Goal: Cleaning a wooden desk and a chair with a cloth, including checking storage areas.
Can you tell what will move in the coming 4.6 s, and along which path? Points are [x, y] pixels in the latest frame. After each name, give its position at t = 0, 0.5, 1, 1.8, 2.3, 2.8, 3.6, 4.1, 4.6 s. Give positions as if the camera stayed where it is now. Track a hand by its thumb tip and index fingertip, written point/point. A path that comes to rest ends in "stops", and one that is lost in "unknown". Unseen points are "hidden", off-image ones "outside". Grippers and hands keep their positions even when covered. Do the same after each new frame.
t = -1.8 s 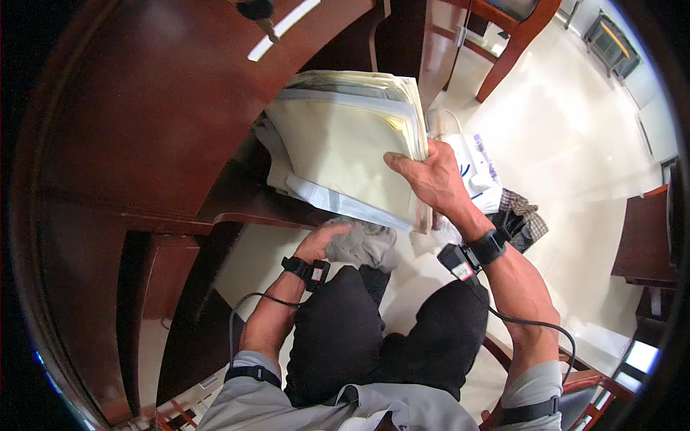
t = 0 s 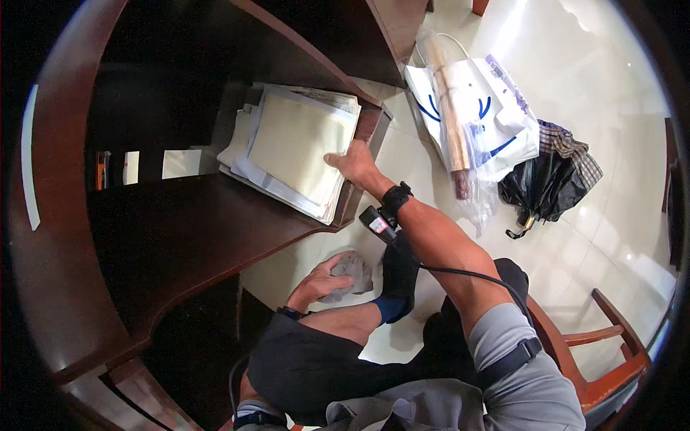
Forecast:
grey cleaning cloth: [349, 275] [344, 275] [350, 267] [362, 262] [370, 258] [372, 259] [383, 248] [387, 249] [382, 253]
plastic-wrapped scroll: [453, 121] [453, 121] [453, 121] [452, 106] [455, 102] [535, 99] [544, 150] [527, 146] [527, 146]
white paper bag with blue deer logo: [483, 119] [483, 119] [483, 119] [483, 119] [483, 119] [483, 119] [483, 119] [483, 119] [463, 125]
left hand: [351, 277]/[351, 251] [348, 281]/[346, 252] [357, 269]/[356, 242] [368, 268]/[362, 239] [377, 268]/[372, 239] [379, 264]/[375, 236] [389, 258]/[388, 231] [391, 259]/[390, 230] [387, 265]/[385, 236]
right hand: [323, 153]/[339, 157] [325, 141]/[342, 155] [404, 123]/[412, 120] [449, 137]/[477, 126] [455, 141]/[472, 139] [535, 133]/[545, 131] [534, 180]/[544, 179] [518, 131]/[533, 139] [506, 138]/[510, 152]

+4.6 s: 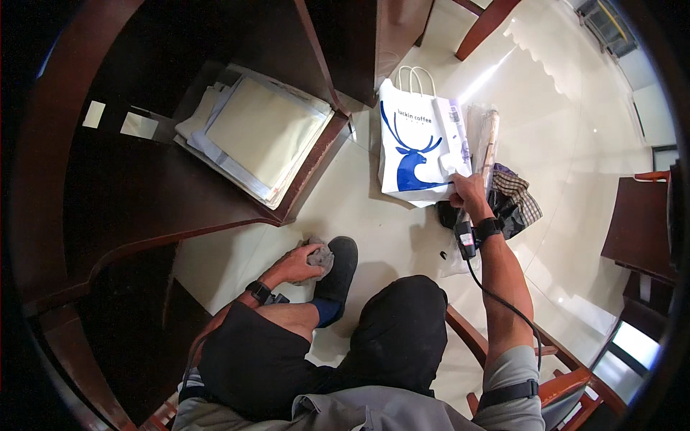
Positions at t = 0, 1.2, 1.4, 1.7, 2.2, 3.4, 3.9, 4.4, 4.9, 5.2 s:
plastic-wrapped scroll: [483, 167] [483, 167] [483, 167] [483, 167] [483, 167] [452, 159] [390, 149] [256, 84] [292, 100] [292, 100]
white paper bag with blue deer logo: [420, 149] [256, 201] [231, 150] [226, 136] [237, 136] stops
right hand: [453, 171]/[454, 184] [409, 161]/[411, 166] [331, 135]/[340, 145] [286, 114]/[303, 116] [440, 154]/[452, 140] [470, 207]/[479, 196] [501, 200]/[496, 163] [296, 103]/[293, 79] [373, 159]/[371, 143] [423, 190]/[433, 188]

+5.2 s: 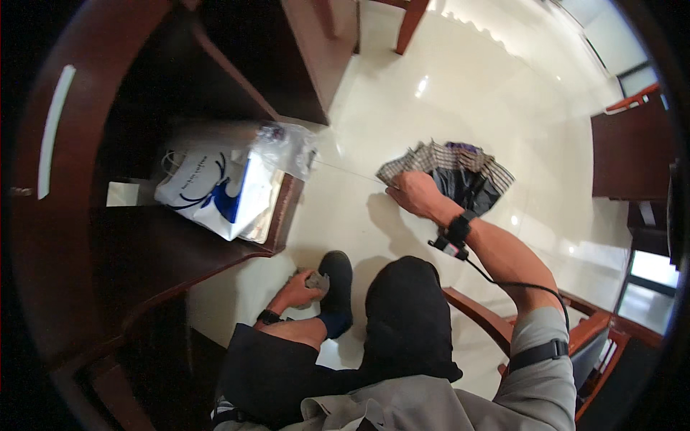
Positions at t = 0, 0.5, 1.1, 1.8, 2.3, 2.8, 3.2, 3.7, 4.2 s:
grey cleaning cloth: [317, 283] [314, 283] [319, 281] [330, 273] [322, 277] [317, 281] [307, 273] [270, 260] [250, 202]
black and plaid folding umbrella: [458, 178] [449, 181] [459, 168] [371, 129] [188, 210] [189, 172] stops
left hand: [322, 288]/[318, 266] [321, 288]/[316, 266] [323, 286]/[319, 266] [329, 282]/[325, 262] [326, 281]/[321, 259] [321, 287]/[316, 267] [311, 277]/[307, 253] [254, 244]/[273, 228] [204, 320]/[198, 288]
right hand: [397, 190]/[406, 185] [447, 220]/[461, 211] [456, 197]/[468, 198] [433, 169]/[428, 165] [297, 172]/[301, 163] [247, 173]/[245, 153] [299, 228]/[294, 214] [279, 274]/[268, 222] [253, 219]/[247, 163]

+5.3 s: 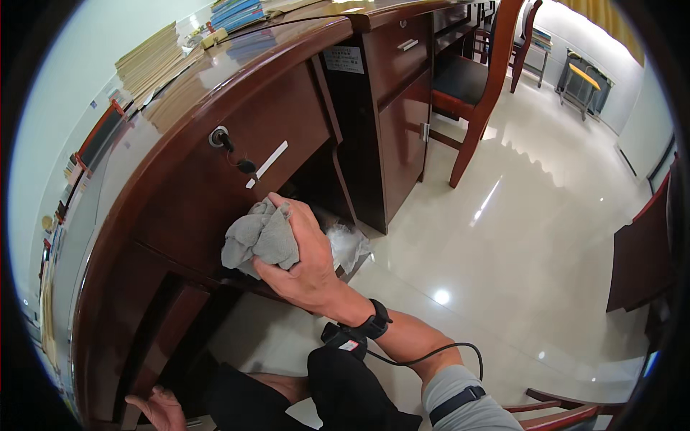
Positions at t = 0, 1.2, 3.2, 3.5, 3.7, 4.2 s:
grey cleaning cloth: [260, 239] [245, 248] [111, 219] [77, 293] [59, 322] [76, 254]
left hand: [128, 392]/[138, 370] [144, 395]/[173, 387] unknown
right hand: [261, 255]/[272, 191] [240, 248]/[247, 209] [102, 227]/[95, 171] [75, 295]/[48, 255] [65, 330]/[33, 290] [72, 261]/[57, 215]

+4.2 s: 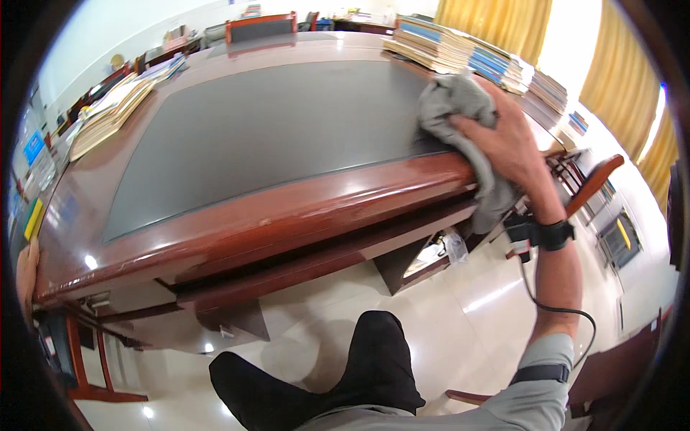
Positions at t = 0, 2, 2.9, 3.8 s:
grey cleaning cloth: [461, 119] [494, 152] [492, 163] [412, 165]
left hand: [34, 244]/[35, 258] [50, 271]/[50, 273] [63, 278]/[59, 280] [68, 267]/[66, 270]
right hand: [460, 118]/[464, 82] [492, 154]/[492, 128] [484, 162]/[487, 141] [409, 168]/[416, 148]

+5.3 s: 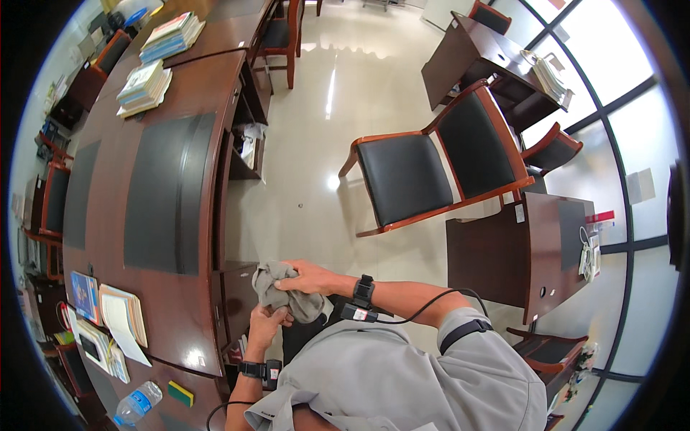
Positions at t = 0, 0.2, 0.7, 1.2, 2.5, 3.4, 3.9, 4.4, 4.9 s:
grey cleaning cloth: [285, 290] [285, 274] [332, 275] [375, 243] [422, 209] [490, 197] [484, 126] [475, 204] [471, 137]
left hand: [286, 308]/[284, 301] [308, 311]/[300, 300] [323, 297]/[325, 293] [377, 250]/[369, 234] [425, 208]/[416, 198] [495, 201]/[490, 182] [492, 131]/[483, 115] [481, 221]/[476, 197] [478, 140]/[468, 127]
right hand: [277, 284]/[268, 275] [285, 265]/[274, 262] [343, 265]/[341, 250] [383, 235]/[374, 232] [500, 195]/[508, 200] [489, 227]/[492, 225] [481, 234]/[487, 227] [491, 235]/[495, 223] [495, 241]/[498, 232]

